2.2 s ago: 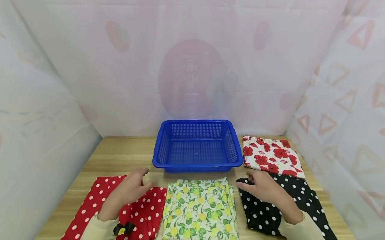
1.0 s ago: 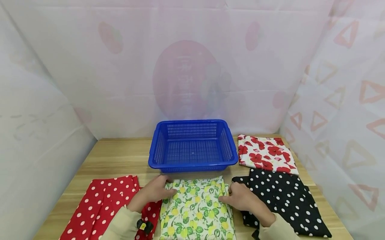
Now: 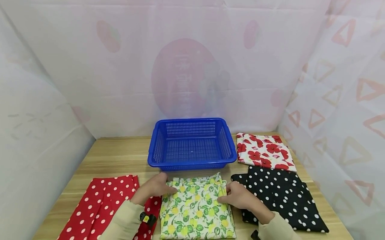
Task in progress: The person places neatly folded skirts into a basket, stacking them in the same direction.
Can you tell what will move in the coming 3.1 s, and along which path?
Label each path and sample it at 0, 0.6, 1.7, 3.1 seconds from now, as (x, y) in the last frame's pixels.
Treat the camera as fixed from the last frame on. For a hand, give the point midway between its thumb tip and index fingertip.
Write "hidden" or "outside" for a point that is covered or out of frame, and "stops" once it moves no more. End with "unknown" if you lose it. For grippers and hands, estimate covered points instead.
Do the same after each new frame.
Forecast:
lemon print skirt: (197, 207) (197, 207) (197, 191) (193, 137)
left hand: (169, 188) (174, 187) (168, 172) (170, 124)
right hand: (216, 199) (214, 196) (216, 176) (211, 130)

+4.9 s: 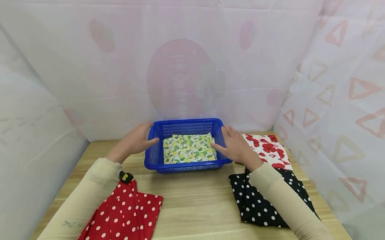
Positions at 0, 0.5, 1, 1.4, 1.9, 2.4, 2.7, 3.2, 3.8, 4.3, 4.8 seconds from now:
red polka dot skirt: (119, 213) (119, 213) (119, 213) (119, 213) (119, 213) (134, 212) (144, 210) (163, 210) (173, 209) stops
left hand: (151, 131) (132, 158) (107, 183) (104, 199) (112, 202) (127, 200) (138, 200) (155, 200) (163, 196) (136, 187) (132, 197)
right hand: (212, 135) (213, 143) (213, 145) unknown

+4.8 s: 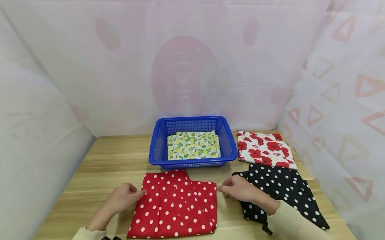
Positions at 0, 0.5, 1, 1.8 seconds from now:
right hand: (214, 188) (209, 187) (204, 198) (206, 180)

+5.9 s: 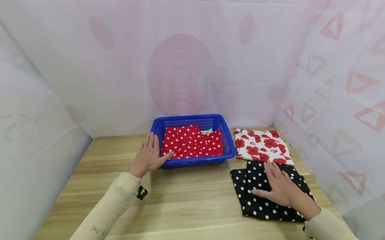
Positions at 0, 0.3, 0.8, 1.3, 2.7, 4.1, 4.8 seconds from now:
black polka dot skirt: (273, 191) (273, 191) (270, 192) (256, 194) (221, 200) stops
right hand: (253, 176) (254, 182) (249, 183) (236, 185) (201, 190) (243, 179) (242, 184)

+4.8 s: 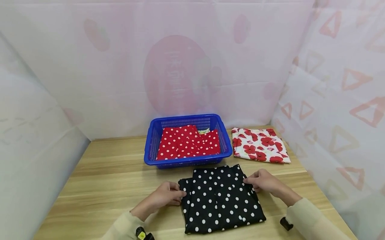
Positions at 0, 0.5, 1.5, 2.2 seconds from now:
black polka dot skirt: (221, 199) (220, 201) (216, 203) (197, 163)
left hand: (179, 194) (180, 194) (172, 197) (153, 156)
right hand: (240, 182) (242, 186) (243, 187) (226, 149)

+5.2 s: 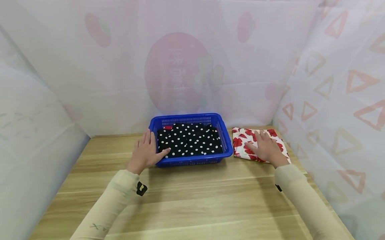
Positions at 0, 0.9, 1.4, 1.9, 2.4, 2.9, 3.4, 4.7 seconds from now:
white skirt with red flowers: (260, 145) (260, 145) (261, 147) (261, 151) (262, 157) (263, 166) (262, 178) (231, 189)

